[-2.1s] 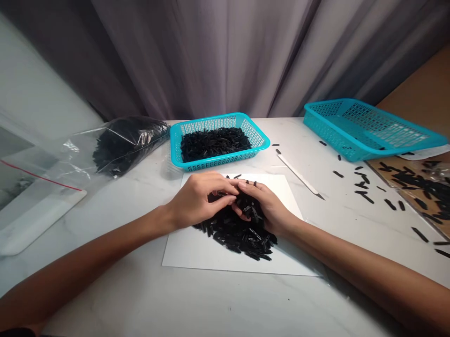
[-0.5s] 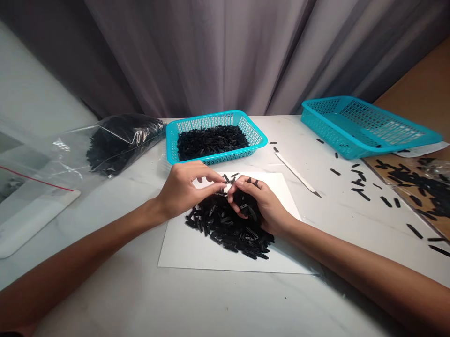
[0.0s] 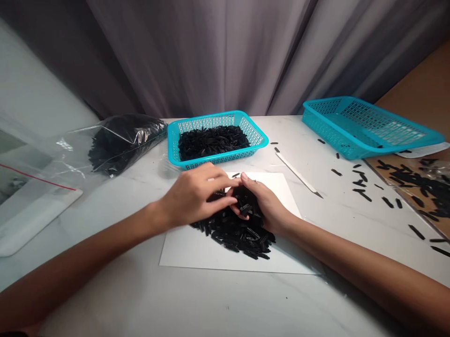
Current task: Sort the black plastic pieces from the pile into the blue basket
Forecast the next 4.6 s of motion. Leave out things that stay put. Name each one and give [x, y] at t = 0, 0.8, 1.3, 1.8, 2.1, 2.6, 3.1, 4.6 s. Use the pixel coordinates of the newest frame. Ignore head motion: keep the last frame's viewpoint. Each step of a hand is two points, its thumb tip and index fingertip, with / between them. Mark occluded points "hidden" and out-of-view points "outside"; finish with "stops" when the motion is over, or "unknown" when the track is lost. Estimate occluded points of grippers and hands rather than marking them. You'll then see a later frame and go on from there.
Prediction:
left hand: [230, 192]/[233, 183] [228, 188]/[225, 187] [226, 186]/[226, 185] [225, 187]/[225, 186] [226, 188]/[224, 187] [192, 147]/[190, 141] [230, 198]/[230, 196] [226, 185]/[224, 182]
right hand: [237, 173]/[229, 194] [228, 189]/[228, 196] [230, 183]/[230, 196] [232, 186]/[231, 193] [232, 183]/[231, 195] [234, 175]/[222, 189] [233, 176]/[221, 188] [230, 185]/[234, 190]

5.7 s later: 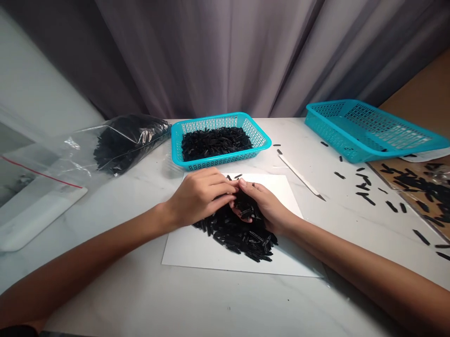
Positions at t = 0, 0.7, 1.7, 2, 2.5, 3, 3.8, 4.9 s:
small black plastic piece: hidden [230, 187] [226, 177] hidden hidden hidden hidden hidden
left hand: [234, 195]/[236, 192] [228, 189]/[227, 185] [221, 176]/[219, 175] [198, 152]/[193, 153] [235, 195]/[234, 194] [226, 184]/[223, 189] [226, 188]/[225, 186] [207, 160]/[209, 149]
right hand: [234, 178]/[230, 196] [232, 187]/[233, 191] [233, 183]/[230, 190] [235, 179]/[225, 187] [242, 171]/[228, 197] [235, 179]/[233, 195] [231, 187]/[235, 196] [228, 191]/[226, 194]

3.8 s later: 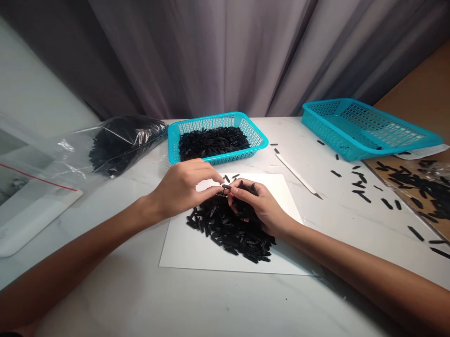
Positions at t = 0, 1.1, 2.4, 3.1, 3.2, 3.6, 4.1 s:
left hand: [224, 188]/[222, 186] [205, 160]/[207, 149] [223, 187]/[223, 185] [224, 188]/[222, 186] [224, 187]/[222, 186] [213, 170]/[214, 173] [232, 192]/[236, 180]
right hand: [228, 187]/[233, 195] [226, 191]/[224, 194] [228, 189]/[230, 194] [231, 185]/[232, 193] [231, 184]/[232, 193] [231, 182]/[227, 192] [243, 168]/[222, 200]

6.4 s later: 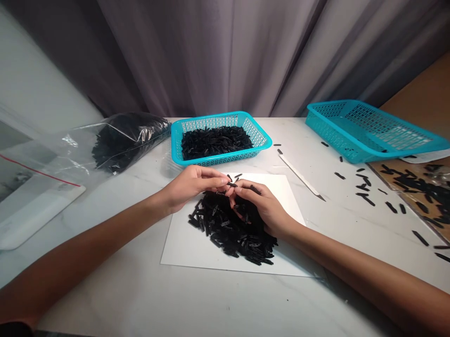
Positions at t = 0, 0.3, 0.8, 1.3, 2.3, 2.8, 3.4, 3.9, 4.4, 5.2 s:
pile of black plastic pieces: [233, 229] [233, 229] [233, 229] [233, 229] [230, 236] [244, 236] [244, 233] [236, 239] [234, 220] [238, 228]
left hand: [230, 182]/[230, 185] [231, 181]/[230, 186] [231, 187]/[233, 185] [217, 170]/[222, 160] [217, 204]/[220, 172] [228, 256]/[235, 177] [230, 242]/[232, 172] [223, 261]/[239, 184] [233, 225]/[241, 191] [222, 185]/[224, 186]
right hand: [233, 187]/[230, 196] [233, 186]/[230, 197] [233, 187]/[230, 195] [225, 196]/[223, 198] [225, 225]/[214, 203] [260, 166]/[230, 169] [228, 198]/[222, 184] [239, 270]/[231, 195] [231, 218]/[229, 195] [249, 199]/[246, 190]

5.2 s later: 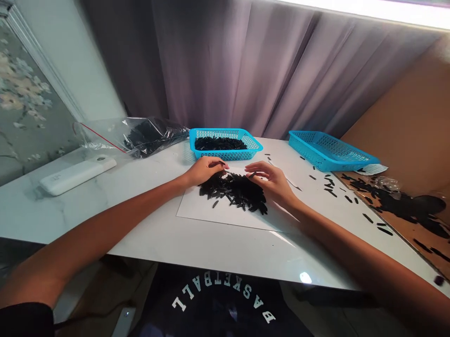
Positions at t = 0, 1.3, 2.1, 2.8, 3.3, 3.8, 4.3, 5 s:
left hand: [227, 166]/[228, 170] [235, 174]/[230, 158] [238, 169]/[232, 160] [236, 169]/[230, 162] [236, 168]/[236, 167] [238, 169]/[238, 167] [238, 168]/[237, 168] [211, 160]/[210, 153]
right hand: [247, 174]/[244, 171] [237, 175]/[237, 175] [242, 174]/[238, 176] [240, 171]/[242, 172] [241, 171]/[240, 169] [242, 171]/[243, 168] [243, 168]/[242, 170] [231, 137]/[230, 139]

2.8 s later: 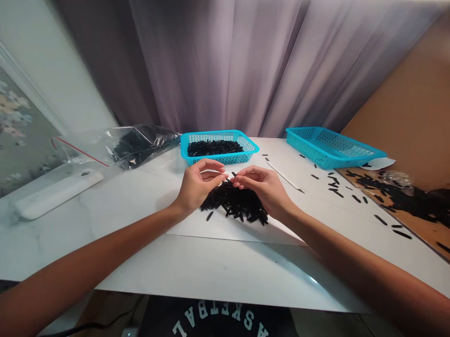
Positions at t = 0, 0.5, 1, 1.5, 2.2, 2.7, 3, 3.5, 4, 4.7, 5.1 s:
blue basket of black pieces: [218, 148] [218, 148] [218, 148] [218, 148] [212, 151] [225, 158] stops
left hand: [229, 176]/[223, 169] [229, 175]/[229, 174] [231, 176]/[230, 174] [231, 175]/[230, 175] [204, 166]/[203, 158] [212, 180]/[218, 173] [212, 199]/[215, 195] [226, 180]/[224, 179] [228, 179]/[226, 176] [228, 175]/[224, 172] [227, 176]/[224, 172]
right hand: [234, 179]/[236, 179] [234, 178]/[234, 176] [235, 179]/[236, 174] [236, 176]/[235, 177] [223, 140]/[223, 142] [230, 208]/[225, 183] [231, 193]/[227, 187] [225, 181]/[221, 178] [233, 178]/[230, 174] [233, 179]/[234, 177] [232, 180]/[236, 178]

